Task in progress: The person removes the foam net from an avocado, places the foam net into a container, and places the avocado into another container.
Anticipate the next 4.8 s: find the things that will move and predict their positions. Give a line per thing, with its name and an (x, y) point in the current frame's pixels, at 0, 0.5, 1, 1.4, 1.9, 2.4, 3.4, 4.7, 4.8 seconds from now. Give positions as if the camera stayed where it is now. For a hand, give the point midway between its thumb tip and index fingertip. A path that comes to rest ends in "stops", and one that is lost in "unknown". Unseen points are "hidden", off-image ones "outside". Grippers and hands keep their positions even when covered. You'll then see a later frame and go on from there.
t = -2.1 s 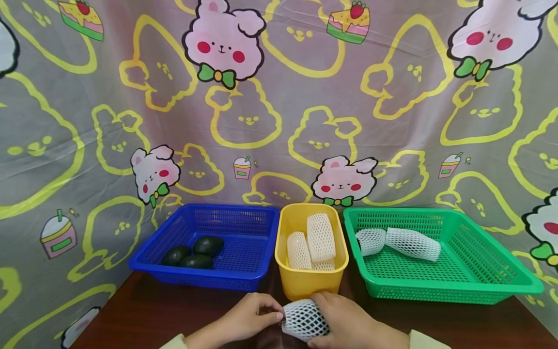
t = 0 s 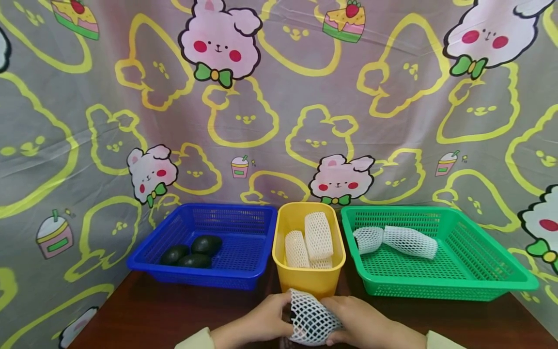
dark green avocado: (305, 319) (305, 319) (299, 318) (292, 314) (291, 315) (289, 315) (285, 313) (280, 312) (280, 312)
white foam net: (314, 319) (314, 319) (314, 319) (318, 317) (316, 318) (317, 317) (336, 313) (330, 274) (327, 265)
left hand: (298, 322) (295, 326) (296, 325) (293, 317) (294, 317) (292, 317) (282, 314) stops
right hand: (319, 328) (320, 328) (326, 327) (332, 326) (321, 323) (322, 322) (342, 316) (330, 274) (327, 266)

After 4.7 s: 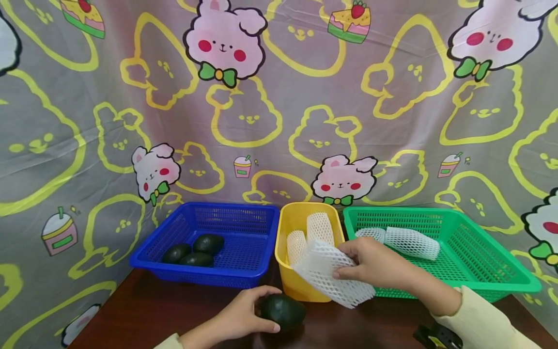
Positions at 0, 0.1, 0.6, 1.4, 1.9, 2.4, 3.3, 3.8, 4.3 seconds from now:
dark green avocado: (282, 311) (282, 311) (283, 310) (282, 310) (281, 310) (280, 309) (280, 310) (277, 305) (271, 301)
white foam net: (333, 274) (329, 265) (312, 234) (302, 226) (299, 228) stops
left hand: (281, 311) (281, 311) (281, 311) (280, 311) (279, 310) (278, 310) (278, 310) (275, 306) (267, 301)
right hand: (333, 274) (330, 266) (316, 236) (303, 227) (302, 229) (302, 232) (306, 228) (309, 220) (299, 229)

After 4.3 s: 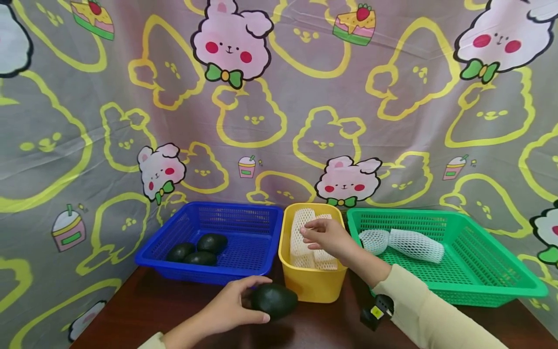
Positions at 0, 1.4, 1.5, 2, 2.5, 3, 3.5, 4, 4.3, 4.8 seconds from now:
dark green avocado: (274, 301) (232, 243) (230, 242) (226, 239) (226, 239) (230, 241) (233, 241) (233, 246) stops
left hand: (270, 300) (228, 244) (226, 242) (225, 240) (227, 240) (230, 241) (235, 242) (234, 247) stops
right hand: (302, 230) (269, 266) (266, 270) (255, 287) (255, 280) stops

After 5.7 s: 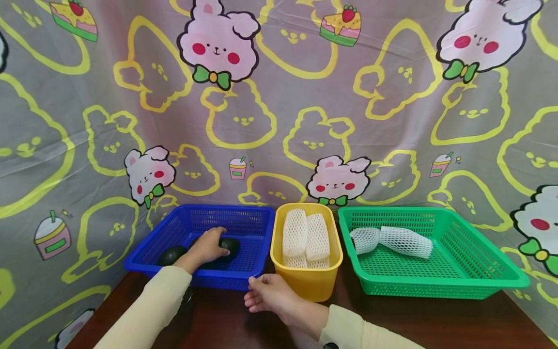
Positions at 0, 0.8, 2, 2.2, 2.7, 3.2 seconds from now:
left hand: (227, 242) (227, 240) (273, 277) (288, 293) (330, 311) (357, 299)
right hand: (247, 286) (268, 280) (333, 243) (347, 238) (370, 229) (384, 229)

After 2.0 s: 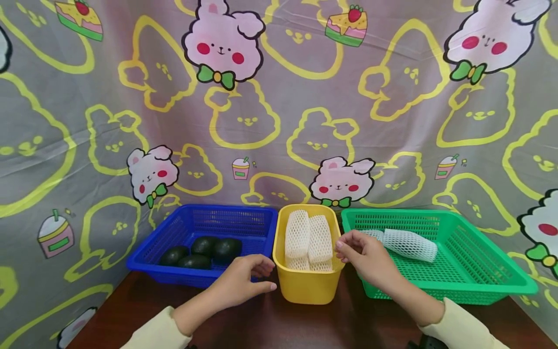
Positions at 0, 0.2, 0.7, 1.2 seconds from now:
left hand: (276, 279) (291, 295) (333, 314) (361, 303)
right hand: (336, 245) (350, 241) (374, 232) (388, 232)

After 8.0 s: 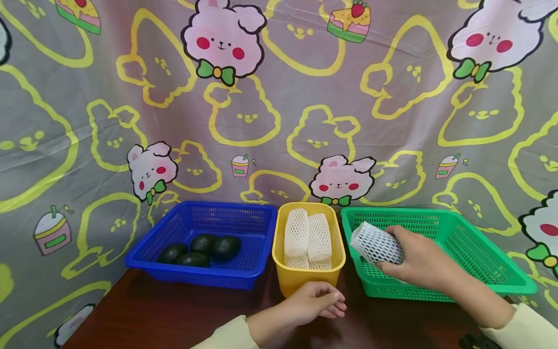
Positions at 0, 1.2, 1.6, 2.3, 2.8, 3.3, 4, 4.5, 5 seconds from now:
avocado in white foam net: (380, 245) (335, 297) (324, 311) (310, 323) (309, 322) (309, 321) (310, 320) stops
left hand: (342, 300) (296, 303) (287, 304) (280, 309) (282, 315) (285, 315) (291, 314) (292, 315) (297, 321)
right hand: (379, 251) (335, 298) (324, 313) (311, 326) (308, 322) (307, 321) (309, 320) (317, 321) (316, 323)

